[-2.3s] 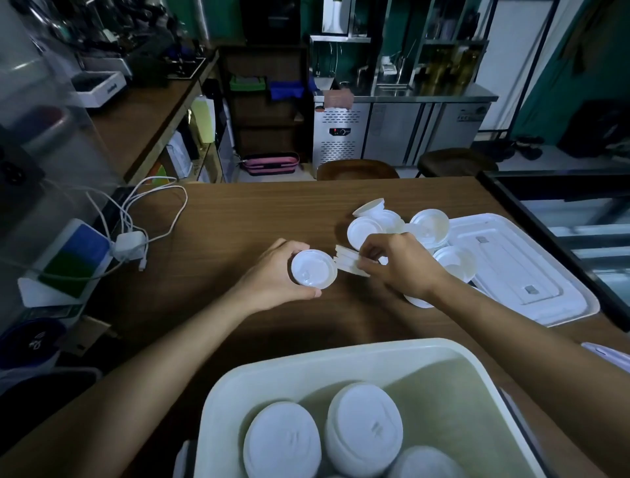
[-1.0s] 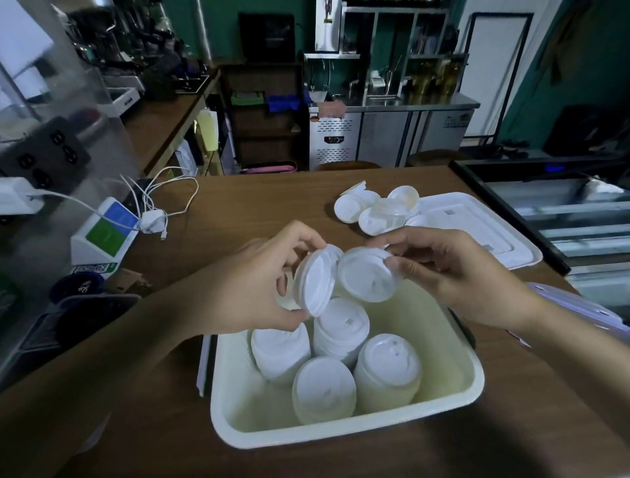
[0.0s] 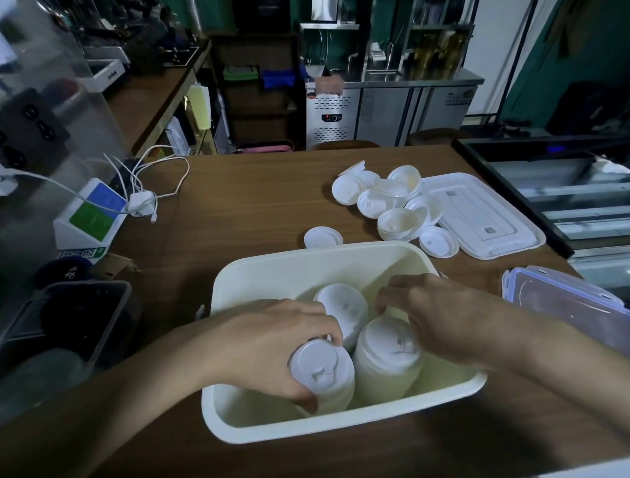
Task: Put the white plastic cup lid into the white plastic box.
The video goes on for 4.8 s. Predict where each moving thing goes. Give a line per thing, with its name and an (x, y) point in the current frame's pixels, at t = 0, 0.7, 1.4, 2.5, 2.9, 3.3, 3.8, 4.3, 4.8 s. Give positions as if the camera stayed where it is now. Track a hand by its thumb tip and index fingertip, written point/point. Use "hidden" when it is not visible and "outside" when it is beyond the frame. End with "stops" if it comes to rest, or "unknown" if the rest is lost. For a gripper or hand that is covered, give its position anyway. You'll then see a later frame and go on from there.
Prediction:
white plastic cup lid: (320, 366) (326, 372) (326, 384) (329, 370) stops
white plastic cup lid: (391, 342) (386, 351) (385, 360) (397, 362) stops
white plastic cup lid: (323, 239) (323, 239) (323, 239) (323, 239) (323, 239) (322, 235) (323, 205) (334, 202) (303, 298)
white plastic cup lid: (397, 223) (397, 223) (397, 223) (394, 219) (393, 218) (392, 219) (371, 203) (370, 204) (378, 275)
left hand: (322, 400)/(343, 347) (334, 398)/(349, 350) (326, 411)/(341, 359) (342, 234)/(343, 227) (326, 238)/(327, 211) (323, 259)/(326, 228) (328, 234)/(333, 190) (356, 234)/(358, 176) (306, 330)/(328, 276)
right hand: (412, 316)/(372, 311) (391, 379)/(355, 329) (382, 385)/(354, 332) (378, 232)/(375, 215) (385, 226)/(387, 193) (381, 234)/(397, 204) (361, 229)/(362, 186) (362, 242)/(363, 181) (374, 314)/(362, 249)

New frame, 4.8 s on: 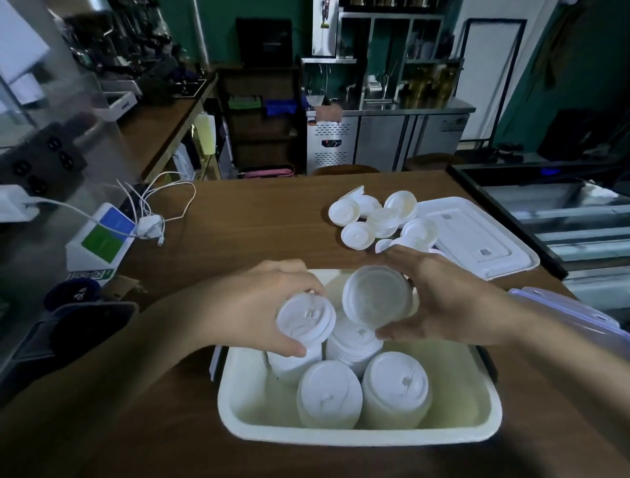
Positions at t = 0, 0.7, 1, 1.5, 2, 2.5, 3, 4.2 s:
white plastic cup lid: (306, 318) (303, 334) (310, 338) (303, 325) (297, 313) (296, 329) (296, 328) (310, 329)
white plastic cup lid: hidden (342, 377) (332, 371) (332, 367) (335, 387) stops
white plastic cup lid: (377, 297) (397, 342) (383, 336) (384, 350) (389, 318) (362, 318) (353, 329) (365, 321)
left hand: (308, 350)/(329, 297) (308, 361)/(324, 315) (326, 353)/(349, 329) (340, 399)/(350, 340) (300, 348)/(326, 279) (279, 333)/(322, 281) (296, 351)/(315, 302) (324, 342)/(331, 310)
right hand: (374, 334)/(361, 272) (379, 330)/(360, 299) (371, 319)/(364, 306) (377, 398)/(357, 313) (387, 351)/(372, 276) (366, 351)/(347, 286) (347, 356)/(341, 307) (363, 346)/(352, 295)

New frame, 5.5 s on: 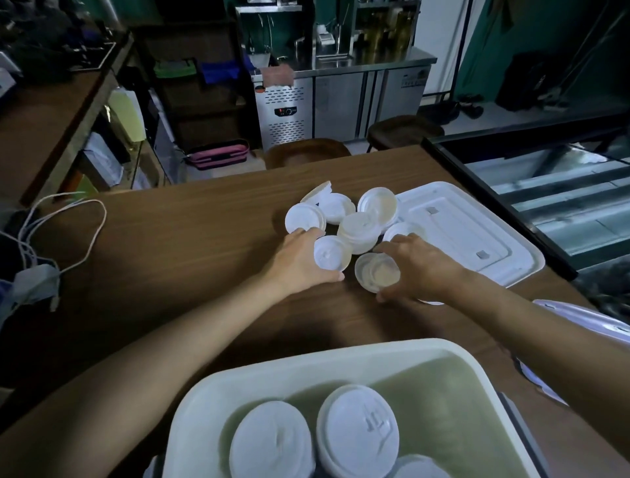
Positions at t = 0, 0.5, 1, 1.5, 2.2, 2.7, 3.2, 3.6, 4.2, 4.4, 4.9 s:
white plastic cup lid: (332, 253) (314, 266) (306, 272) (295, 272) (291, 383) outside outside outside outside outside outside
white plastic cup lid: (378, 272) (368, 269) (371, 271) (357, 265) (381, 341) (428, 411) (441, 451) (417, 466) (415, 469) (416, 472) (424, 472)
left hand: (344, 275)/(323, 235) (323, 290)/(311, 253) (314, 297)/(304, 253) (305, 308)/(307, 244) outside/(323, 328) outside outside outside outside outside outside
right hand: (375, 299)/(372, 246) (353, 296)/(367, 244) (361, 303)/(366, 253) (345, 304)/(341, 239) outside/(356, 332) outside/(421, 443) outside outside outside outside outside/(408, 475)

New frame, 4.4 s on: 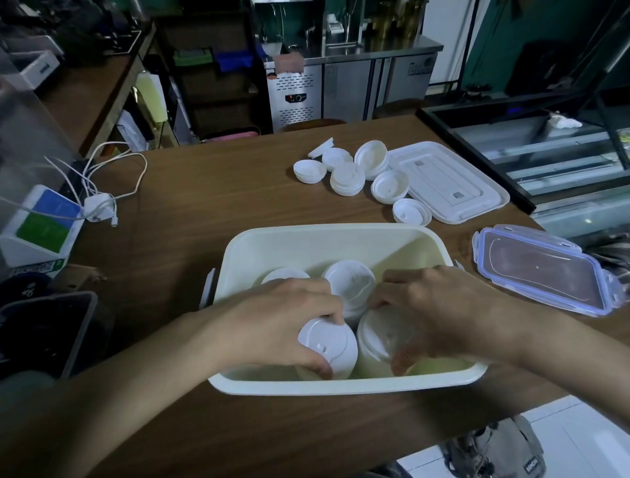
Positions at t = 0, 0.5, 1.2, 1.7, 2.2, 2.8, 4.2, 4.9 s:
white plastic cup lid: hidden hidden hidden hidden (341, 206) (314, 195) (291, 293) (298, 304)
white plastic cup lid: (348, 177) (348, 177) (348, 177) (348, 180) (342, 195) (328, 184) (348, 284) (348, 291)
left hand: (336, 371)/(338, 332) (345, 346)/(347, 308) (326, 191)/(325, 191) (340, 195)/(334, 162) (337, 207)/(329, 173) (314, 192)/(312, 164) (294, 315)/(312, 264) (304, 307)/(320, 266)
right hand: (389, 372)/(369, 304) (392, 334)/(371, 281) (379, 200)/(381, 178) (347, 190)/(349, 154) (340, 208)/(337, 173) (328, 198)/(320, 164) (350, 318)/(347, 265) (350, 296)/(338, 257)

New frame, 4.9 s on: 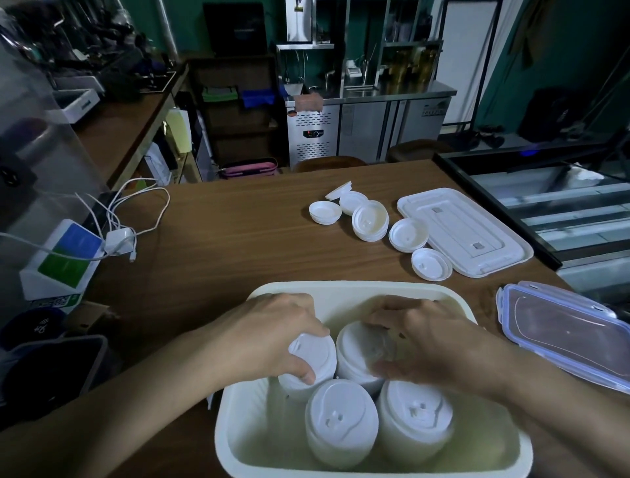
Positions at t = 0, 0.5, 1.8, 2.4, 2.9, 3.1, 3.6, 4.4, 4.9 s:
white plastic cup lid: (310, 357) (309, 354) (300, 339) stops
white plastic cup lid: hidden hidden hidden (344, 228) (326, 225) (321, 236) (313, 242) (348, 361) (341, 408)
white plastic cup lid: (370, 220) (370, 220) (367, 221) (363, 217) (359, 215) (355, 228) (352, 234) (418, 329) (433, 384)
white plastic cup lid: hidden hidden hidden (348, 232) (332, 231) (329, 245) (310, 277) stops
left hand: (320, 372)/(337, 324) (322, 362)/(334, 322) (363, 246)/(359, 210) (353, 243)/(346, 212) (335, 243)/(333, 208) (326, 256)/(330, 222) (322, 262)/(320, 221) (348, 404)/(367, 338) (342, 457)/(369, 384)
right hand: (369, 363)/(357, 316) (372, 360)/(357, 309) (363, 235)/(366, 204) (363, 232)/(367, 202) (358, 231)/(362, 196) (356, 246)/(356, 210) (355, 252)/(354, 218) (435, 401)/(394, 299) (446, 452)/(400, 364)

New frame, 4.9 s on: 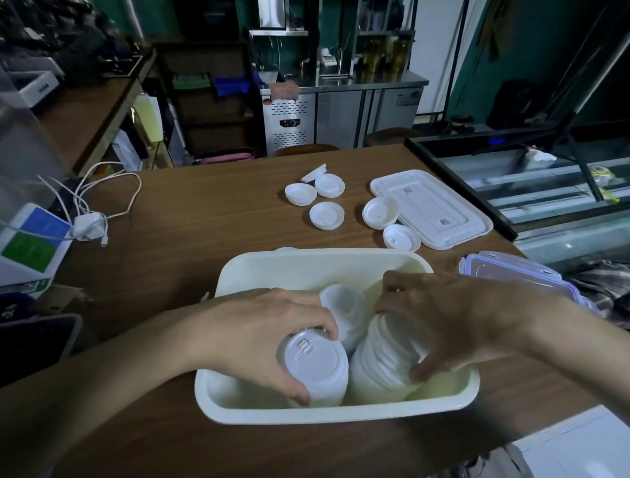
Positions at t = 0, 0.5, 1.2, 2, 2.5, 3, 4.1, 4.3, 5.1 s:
white plastic cup lid: (402, 343) (400, 352) (379, 360) stops
white plastic cup lid: (286, 249) (286, 249) (286, 249) (286, 249) (286, 249) (281, 243) (273, 230) (273, 253) (266, 286)
white plastic cup lid: (326, 215) (326, 215) (326, 215) (326, 215) (326, 215) (324, 212) (352, 231) (357, 259) (361, 284)
left hand: (316, 399)/(340, 337) (317, 389)/(332, 342) (322, 392)/(336, 341) (295, 231)/(300, 228) (274, 266)/(286, 237) (280, 275)/(290, 241) (275, 271)/(291, 198) (274, 290)/(290, 227) (272, 311)/(302, 263)
right hand: (408, 389)/(369, 320) (411, 393)/(373, 329) (384, 398)/(352, 338) (342, 244)/(342, 227) (330, 233)/(331, 200) (316, 227)/(324, 196) (355, 267)/(344, 199) (361, 295)/(350, 233) (371, 300)/(335, 266)

